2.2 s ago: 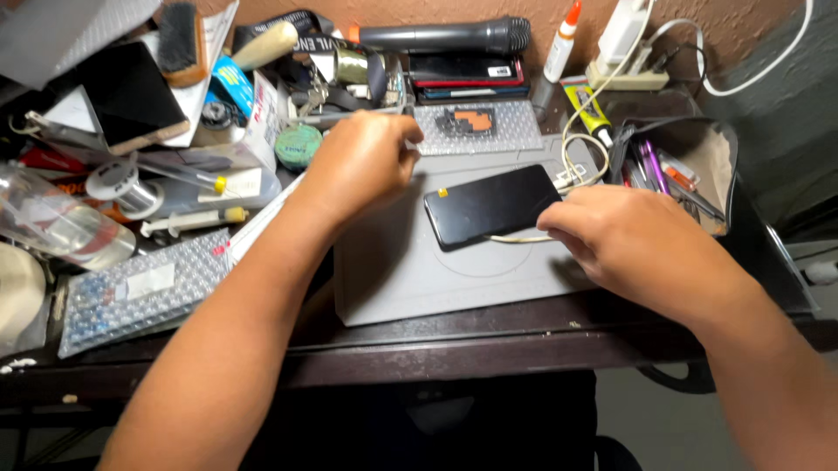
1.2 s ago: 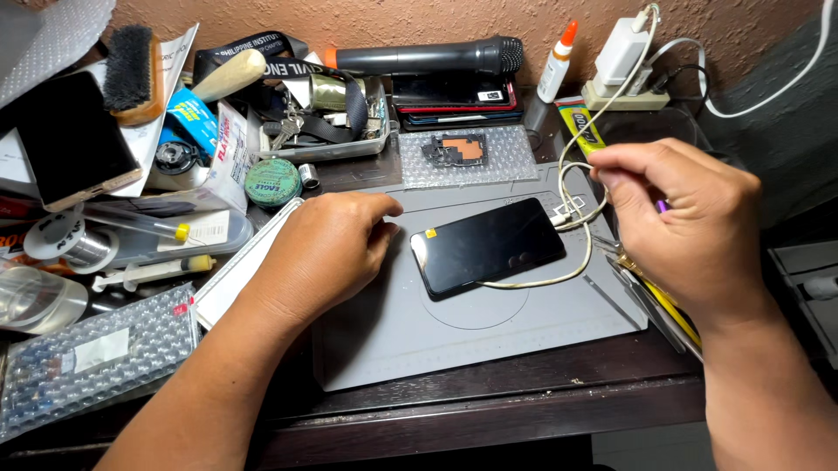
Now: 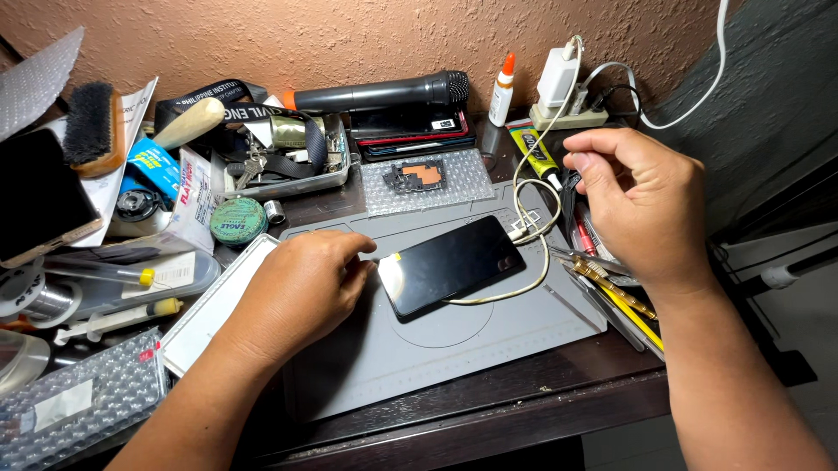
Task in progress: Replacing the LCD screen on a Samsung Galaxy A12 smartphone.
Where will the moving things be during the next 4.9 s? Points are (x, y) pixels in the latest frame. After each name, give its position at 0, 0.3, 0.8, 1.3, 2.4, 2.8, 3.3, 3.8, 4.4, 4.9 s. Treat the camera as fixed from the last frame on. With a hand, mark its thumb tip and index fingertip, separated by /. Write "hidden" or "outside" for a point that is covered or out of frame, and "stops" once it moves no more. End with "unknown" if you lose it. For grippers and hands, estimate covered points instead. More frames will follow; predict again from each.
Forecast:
black smartphone with exposed internals: (452, 267) (452, 267) (452, 267) (452, 267) (452, 267) (451, 264) (450, 266) (455, 264) (457, 257) (443, 248)
left hand: (363, 267)/(370, 250) (363, 265)/(370, 251) (362, 267)/(370, 251) (365, 267)/(370, 249) (352, 261)/(350, 244) (404, 298)/(389, 254) (401, 289)/(387, 239) (406, 294)/(402, 246) (395, 285)/(411, 260) (375, 263)/(391, 249)
right hand: (579, 151)/(569, 146) (579, 152)/(566, 147) (561, 164)/(551, 157) (538, 187)/(527, 179) (507, 233)/(496, 219) (505, 237)/(486, 214) (501, 243)/(478, 214) (503, 251)/(483, 214) (520, 257)/(507, 242) (499, 247)/(489, 238)

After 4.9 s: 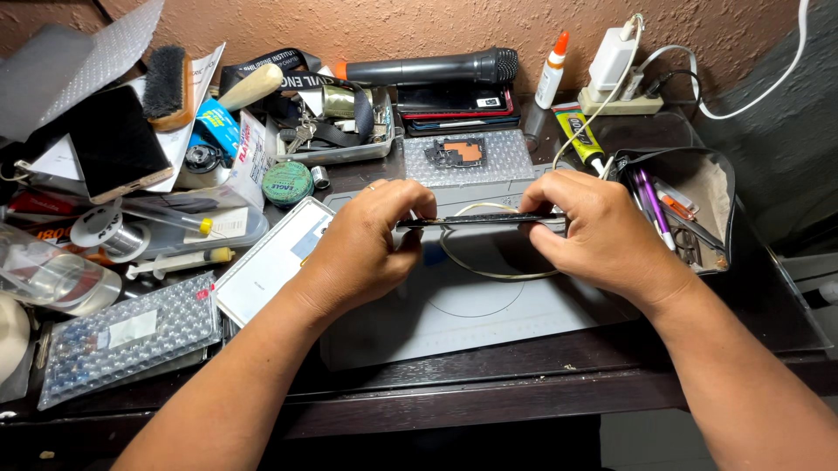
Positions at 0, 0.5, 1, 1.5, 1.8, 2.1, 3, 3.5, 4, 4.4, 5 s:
black smartphone with exposed internals: (481, 221) (472, 232) (465, 228) (462, 222) (451, 200) (446, 197) (470, 199) (461, 278) (432, 292) (440, 299) (444, 312)
white charging cable: (504, 277) (504, 277) (504, 277) (504, 277) (573, 226) (567, 205) (662, 330) (683, 263) stops
left hand: (413, 230)/(431, 216) (404, 239)/(418, 226) (414, 235)/(426, 210) (421, 223)/(447, 215) (406, 214)/(432, 197) (407, 211)/(425, 194) (424, 221)/(437, 202) (411, 288)/(446, 272) (395, 302)/(421, 289) (407, 312)/(434, 296) (409, 342)/(436, 310)
right hand: (537, 225)/(528, 215) (521, 235)/(516, 229) (508, 229)/(507, 225) (505, 225)/(501, 217) (610, 159)/(612, 155) (492, 275)/(490, 256) (694, 337)/(684, 329) (585, 365)/(565, 359) (517, 299)/(502, 294) (515, 304)/(514, 306) (529, 319)/(523, 311)

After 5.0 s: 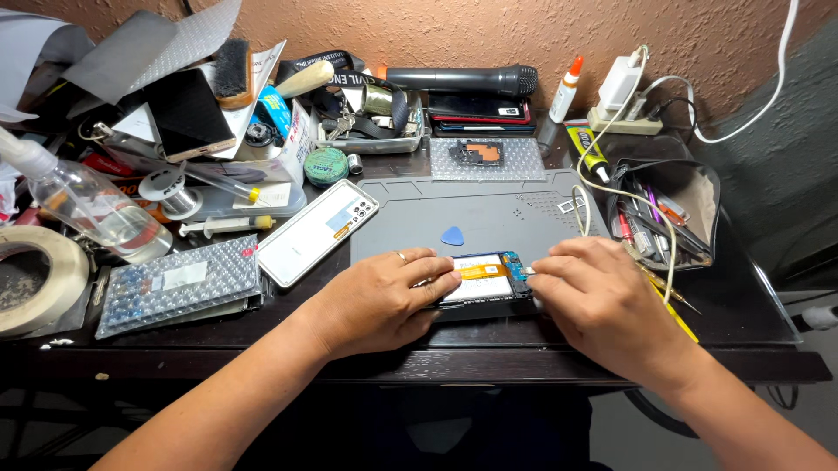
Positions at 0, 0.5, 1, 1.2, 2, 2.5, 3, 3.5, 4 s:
white phone back cover: (317, 233) (317, 233) (317, 233) (317, 233) (302, 232) (338, 182) (407, 217) (486, 259) (601, 247)
left hand: (431, 307)/(458, 279) (441, 315)/(460, 277) (440, 319)/(461, 281) (440, 317)/(458, 279) (442, 324)/(451, 285) (357, 223)/(370, 188) (438, 260)/(414, 159) (498, 319)/(463, 177) (397, 300)/(427, 291)
right hand: (539, 289)/(535, 282) (517, 190)/(514, 186) (489, 167)/(488, 155) (485, 185)/(474, 169) (379, 219)/(377, 213) (415, 181)/(415, 181) (493, 209)/(486, 213) (513, 299)/(535, 165) (639, 249)/(586, 183)

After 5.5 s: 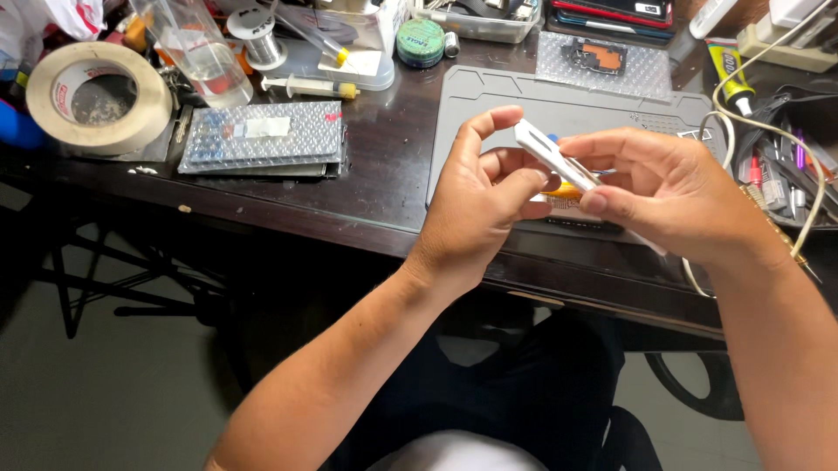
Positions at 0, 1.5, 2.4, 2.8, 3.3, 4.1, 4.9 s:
white phone back cover: (580, 178) (554, 177) (567, 244) (549, 251) (553, 249) (567, 243) (572, 240)
left hand: (545, 172)/(525, 117) (508, 190)/(534, 147) (487, 225)/(489, 239) (490, 219)/(498, 232) (490, 213)/(493, 234) (480, 216)/(494, 223) (485, 213)/(489, 226)
right hand: (581, 202)/(559, 156) (538, 234)/(548, 147) (557, 230)/(540, 222) (550, 255)/(505, 211) (541, 227)/(515, 215) (540, 220)/(543, 222) (538, 212)/(533, 213)

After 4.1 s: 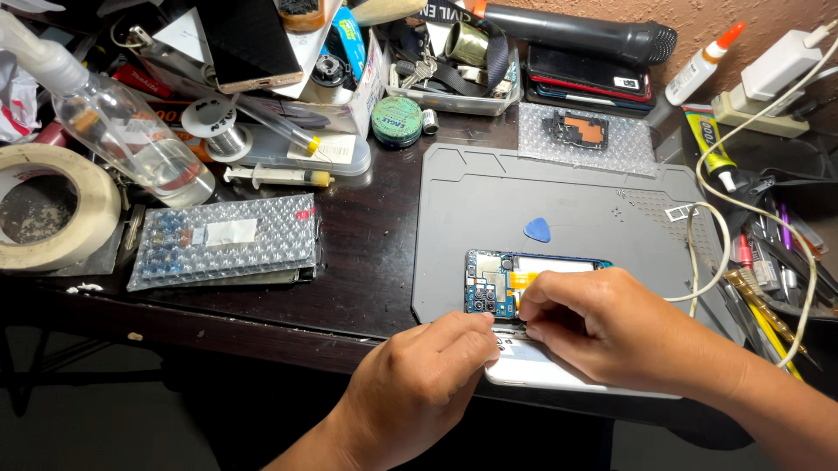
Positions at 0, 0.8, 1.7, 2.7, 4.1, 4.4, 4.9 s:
left hand: (469, 342)/(486, 354) (475, 342)/(480, 358) (483, 332)/(473, 361) (468, 362)/(484, 330) (475, 356)/(485, 330) (469, 355)/(485, 332) (466, 358)/(476, 343)
right hand: (533, 326)/(536, 330) (529, 313)/(524, 315) (522, 303)/(530, 307) (538, 307)/(539, 320) (549, 319)/(514, 311) (543, 323)/(508, 310) (553, 317)/(516, 306)

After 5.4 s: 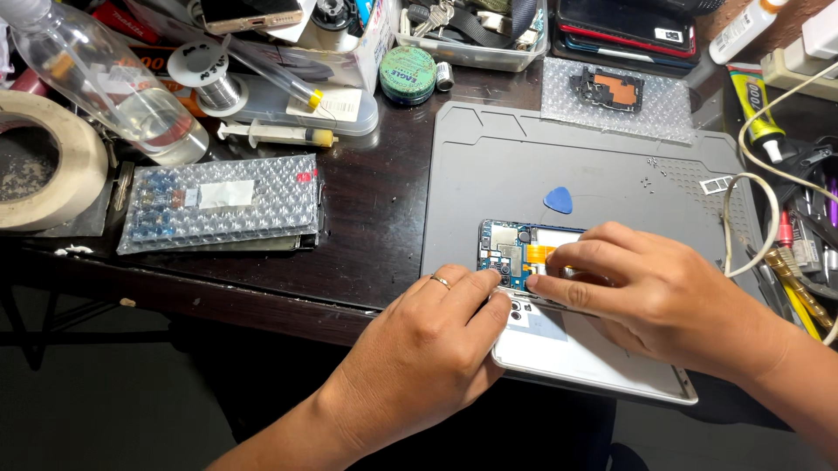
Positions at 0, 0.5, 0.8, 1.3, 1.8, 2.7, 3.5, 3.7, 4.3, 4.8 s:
white phone back cover: (589, 353) (587, 355) (588, 355) (585, 354) (582, 356) (578, 356) (568, 347) (570, 346) (578, 345) (581, 344)
left hand: (490, 335)/(499, 302) (490, 334)/(498, 301) (488, 333)/(496, 302) (490, 334)/(492, 306) (492, 334)/(490, 308) (485, 330)/(480, 317) (485, 335)/(478, 321) (483, 337)/(481, 317) (482, 338)/(477, 322) (481, 336)/(484, 314)
right hand: (582, 285)/(537, 284) (569, 298)/(542, 280) (564, 292)/(535, 283) (562, 287)/(530, 281) (561, 293)/(530, 274) (542, 281)/(536, 287) (562, 300)/(526, 283) (561, 304)/(530, 282) (572, 285)/(531, 279) (561, 296)/(533, 288)

